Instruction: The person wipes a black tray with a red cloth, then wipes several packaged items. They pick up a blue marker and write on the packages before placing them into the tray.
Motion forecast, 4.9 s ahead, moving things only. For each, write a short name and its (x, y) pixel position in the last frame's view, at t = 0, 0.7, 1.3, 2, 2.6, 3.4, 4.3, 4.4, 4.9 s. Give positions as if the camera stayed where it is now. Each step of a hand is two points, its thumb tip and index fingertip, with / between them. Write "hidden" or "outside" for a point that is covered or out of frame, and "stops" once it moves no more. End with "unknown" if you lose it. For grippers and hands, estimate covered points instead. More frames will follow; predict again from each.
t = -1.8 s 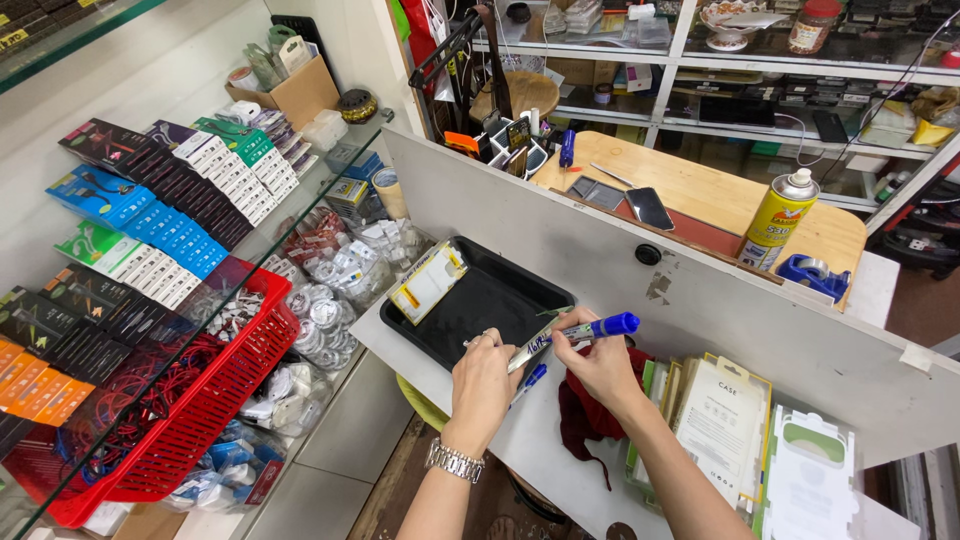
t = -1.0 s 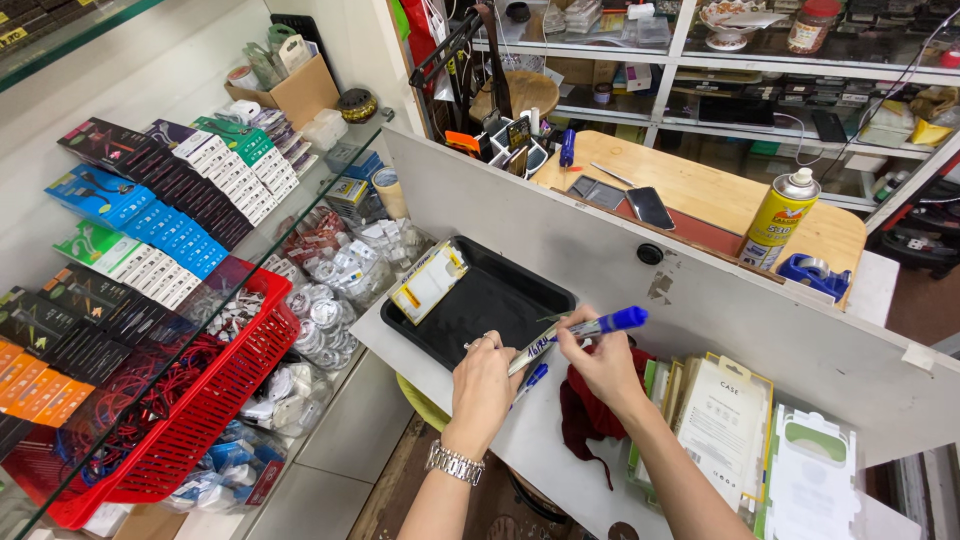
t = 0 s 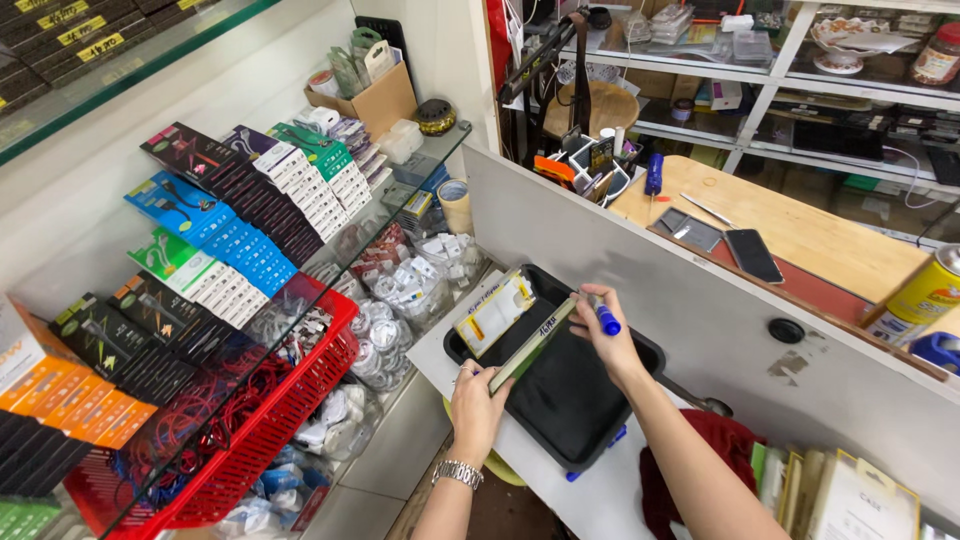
green phone case package: (533, 343) (506, 320) stops
thick blue marker: (603, 315) (546, 298) (625, 349) outside (880, 531) (742, 452) (671, 455) (663, 470) (631, 493)
cream phone case package: (867, 507) (867, 507) (867, 507) outside (720, 457) (704, 514) (704, 514) (704, 514) (682, 486)
left hand: (511, 381)/(501, 372) (480, 339)/(471, 323) (565, 356)/(552, 311) outside/(807, 532) (704, 467)/(679, 457) (676, 472)/(664, 391) (639, 452)/(651, 444) (637, 458)/(659, 449) (631, 458)/(637, 419)
right hand: (582, 304)/(583, 290) (533, 301)/(536, 281) (599, 333)/(591, 333) outside/(917, 516) (852, 504)/(862, 475) (706, 446)/(710, 446) (684, 470)/(675, 449) (672, 493)/(664, 466) (614, 500)/(622, 498)

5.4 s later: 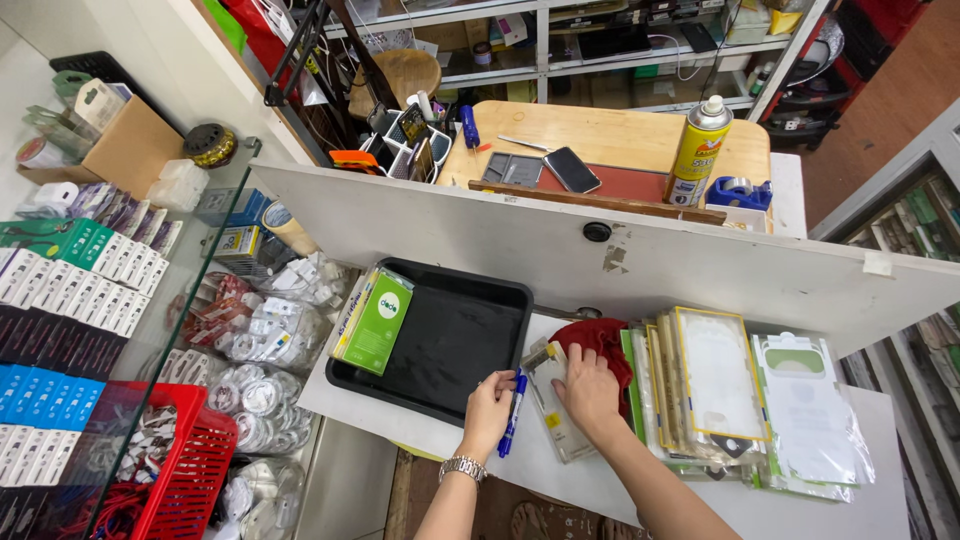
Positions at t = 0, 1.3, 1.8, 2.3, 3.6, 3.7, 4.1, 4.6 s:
cream phone case package: (559, 405) (494, 335) (513, 378) hidden (477, 341) (492, 350) (523, 376) (538, 361)
red cloth: (597, 353) (515, 390) (554, 339) (527, 351) (540, 359) (565, 360) (559, 350) (578, 359)
left hand: (505, 389)/(511, 375) (491, 349)/(502, 333) (509, 361)/(504, 340) (528, 366)/(517, 340) (475, 345)/(477, 330) (479, 348)/(478, 332) (508, 354)/(506, 330) (563, 357)/(539, 330)
right hand: (557, 387)/(574, 358) (496, 409)/(494, 379) (537, 315)/(552, 273) (517, 313)/(520, 288) (526, 356)/(549, 317) (546, 329)/(565, 298) (542, 311)/(550, 288) (559, 331)/(567, 306)

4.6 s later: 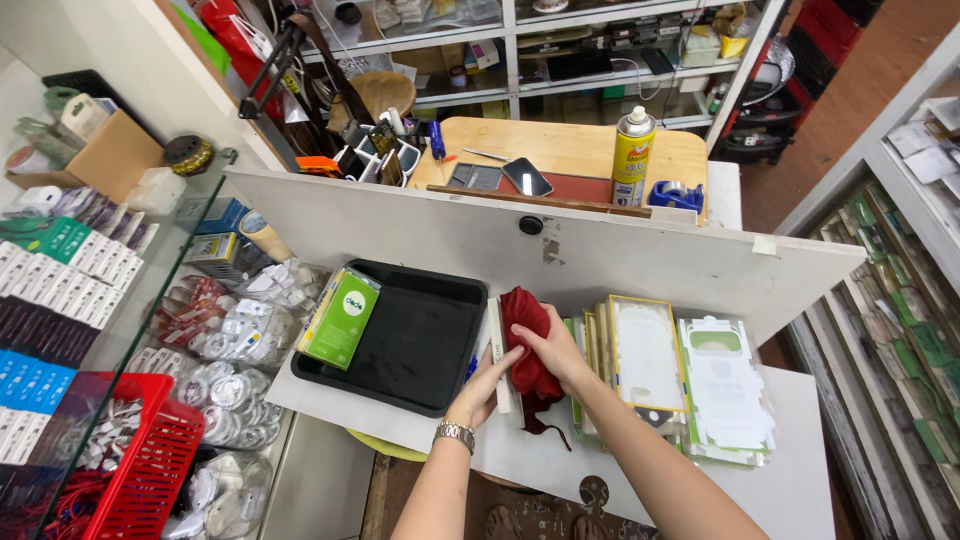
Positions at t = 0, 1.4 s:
red cloth: (530, 351) (660, 354)
left hand: (519, 351)/(501, 327) (624, 365)/(596, 341)
right hand: (515, 326)/(526, 304) (648, 347)/(676, 313)

